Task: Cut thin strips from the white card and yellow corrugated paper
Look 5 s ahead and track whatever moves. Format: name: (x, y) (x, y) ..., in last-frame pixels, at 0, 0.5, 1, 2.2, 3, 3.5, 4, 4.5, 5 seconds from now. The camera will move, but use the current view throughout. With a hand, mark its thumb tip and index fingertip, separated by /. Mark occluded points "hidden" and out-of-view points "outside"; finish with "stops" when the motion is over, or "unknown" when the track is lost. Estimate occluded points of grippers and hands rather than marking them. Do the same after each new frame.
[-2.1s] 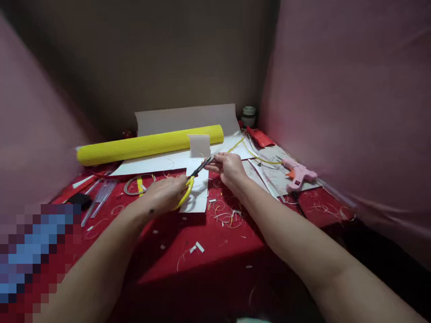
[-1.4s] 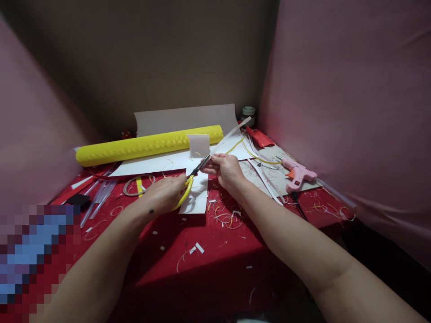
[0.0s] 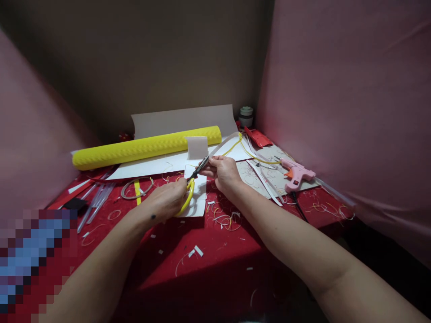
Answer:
yellow-handled scissors: hidden (192, 178) (191, 179) (193, 180) (193, 179) (193, 179) (187, 172) (175, 167) (172, 168)
thin white card strip: (210, 155) (212, 154) (209, 159) (209, 160) (204, 165) (203, 167) (200, 170) (197, 169) (202, 165)
right hand: (208, 159)/(208, 159) (209, 158)/(210, 159) (207, 161)/(206, 162) (211, 156)/(211, 157) (205, 162)/(205, 161) (208, 158)/(209, 159) (210, 158)/(209, 158) (217, 152)/(215, 151) (209, 159)/(207, 158)

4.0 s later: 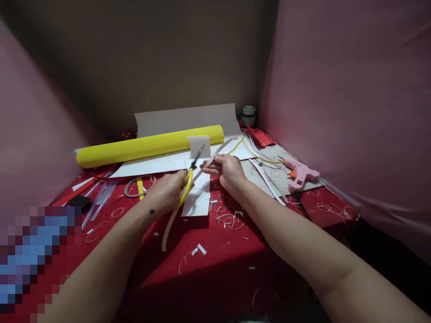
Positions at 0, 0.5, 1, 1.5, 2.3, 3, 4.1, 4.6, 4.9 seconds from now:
yellow-handled scissors: (191, 170) (179, 165) (175, 166) (175, 167) (183, 174) (190, 178) stops
thin white card strip: (203, 169) (201, 167) (206, 164) (206, 164) (215, 157) (219, 154) (218, 156) stops
left hand: (192, 185)/(187, 185) (191, 184)/(185, 179) (186, 186)/(182, 179) (187, 186)/(184, 180) (183, 189)/(178, 190) (186, 189)/(181, 190) (186, 191)/(180, 193) (188, 191)/(181, 197) (186, 194)/(180, 198)
right hand: (213, 157)/(213, 156) (220, 151)/(218, 150) (212, 157)/(211, 156) (206, 161)/(206, 162) (203, 167)/(210, 158) (207, 164)/(215, 157) (207, 163)/(215, 155) (206, 166)/(211, 158) (204, 168)/(210, 159)

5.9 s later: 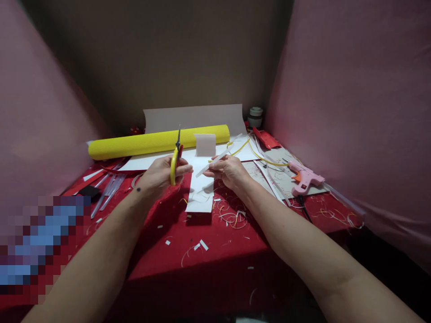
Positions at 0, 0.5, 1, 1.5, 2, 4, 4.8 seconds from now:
yellow-handled scissors: (176, 153) (187, 162) (193, 177) (194, 176) (183, 156) (158, 172) (157, 163)
thin white card strip: (220, 157) (222, 157) (226, 155) (226, 154) (220, 155) (200, 166) (174, 173)
left hand: (195, 168)/(187, 167) (197, 177)/(191, 174) (190, 187)/(183, 190) (192, 185)/(185, 187) (199, 173)/(190, 172) (160, 189)/(159, 184) (168, 182)/(165, 177)
right hand: (210, 166)/(214, 158) (205, 170)/(211, 160) (212, 165)/(217, 157) (212, 164)/(217, 158) (205, 169)/(210, 161) (249, 141)/(246, 139) (209, 164)/(206, 164)

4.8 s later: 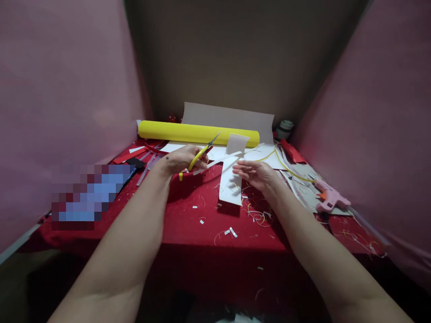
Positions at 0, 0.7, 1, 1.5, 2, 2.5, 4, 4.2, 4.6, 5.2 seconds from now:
yellow-handled scissors: (203, 151) (219, 152) (228, 159) (221, 156) (223, 159) (220, 158) (228, 159) (221, 155) (225, 154) (227, 155)
thin white card strip: (215, 162) (238, 155) (261, 154) (309, 102) (279, 153) (282, 155) hidden hidden hidden hidden
yellow corrugated paper piece with white back: (232, 170) (232, 170) (232, 170) (232, 170) (232, 170) (232, 170) (253, 174) (250, 171) (245, 161) (254, 146)
left hand: (209, 169)/(206, 164) (226, 168)/(222, 164) (236, 174)/(230, 171) (229, 168)/(223, 168) (229, 172)/(223, 170) (227, 172)/(222, 171) (237, 172)/(233, 171) (235, 162)/(227, 167) (237, 168)/(230, 164) (234, 171)/(227, 169)
right hand: (243, 162)/(242, 161) (229, 160)/(231, 161) (263, 148)/(261, 146) (307, 102)/(302, 98) (277, 152)/(280, 151) (282, 156)/(284, 155) (241, 176)/(244, 176) unknown

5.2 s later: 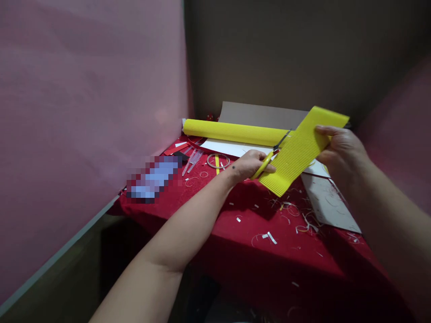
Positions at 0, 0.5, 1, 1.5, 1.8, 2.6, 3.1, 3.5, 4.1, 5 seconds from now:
yellow-handled scissors: (271, 154) (259, 152) (261, 154) (263, 155) (262, 154) (270, 165) (267, 169) (264, 171) (265, 165) (265, 153)
yellow corrugated paper piece with white back: (303, 146) (279, 151) (278, 149) (285, 152) (284, 151) (301, 162) (307, 158) (294, 165) (294, 162) (288, 153)
left hand: (277, 172)/(269, 169) (267, 165)/(258, 165) (271, 165)/(261, 168) (270, 170)/(264, 169) (269, 168)/(261, 169) (270, 182)/(268, 178) (268, 183)/(265, 179) (266, 184)/(264, 180) (270, 180)/(263, 177) (277, 168)/(266, 164)
right hand: (314, 129)/(319, 124) (292, 142)/(293, 144) (270, 175)/(268, 170) (271, 177)/(272, 169) (270, 176)/(272, 167) (314, 150)/(317, 147) (310, 151)/(318, 148) (312, 146)/(312, 147) (311, 142)/(312, 141) (277, 171)/(274, 159)

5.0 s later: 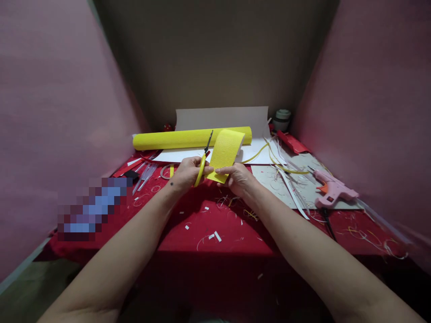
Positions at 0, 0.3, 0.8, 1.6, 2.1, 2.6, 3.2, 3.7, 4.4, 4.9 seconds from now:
yellow-handled scissors: (204, 158) (197, 160) (189, 169) (207, 196) (207, 195) (206, 196) (210, 198) (207, 201) (210, 197) (213, 196)
yellow corrugated paper piece with white back: (226, 153) (226, 154) (226, 154) (224, 153) (224, 152) (224, 153) (223, 157) (221, 159) stops
left hand: (217, 170)/(209, 168) (213, 174)/(205, 170) (202, 183)/(201, 184) (212, 218)/(212, 219) (211, 212)/(212, 212) (219, 212)/(207, 224) (220, 214)/(211, 221) (218, 213)/(207, 230) (223, 211)/(210, 229) (223, 209)/(216, 223)
right hand: (216, 173)/(215, 162) (213, 171)/(213, 163) (223, 177)/(226, 175) (223, 175)/(231, 172) (222, 174)/(231, 170) (222, 176)/(230, 172) (224, 174)/(229, 175) stops

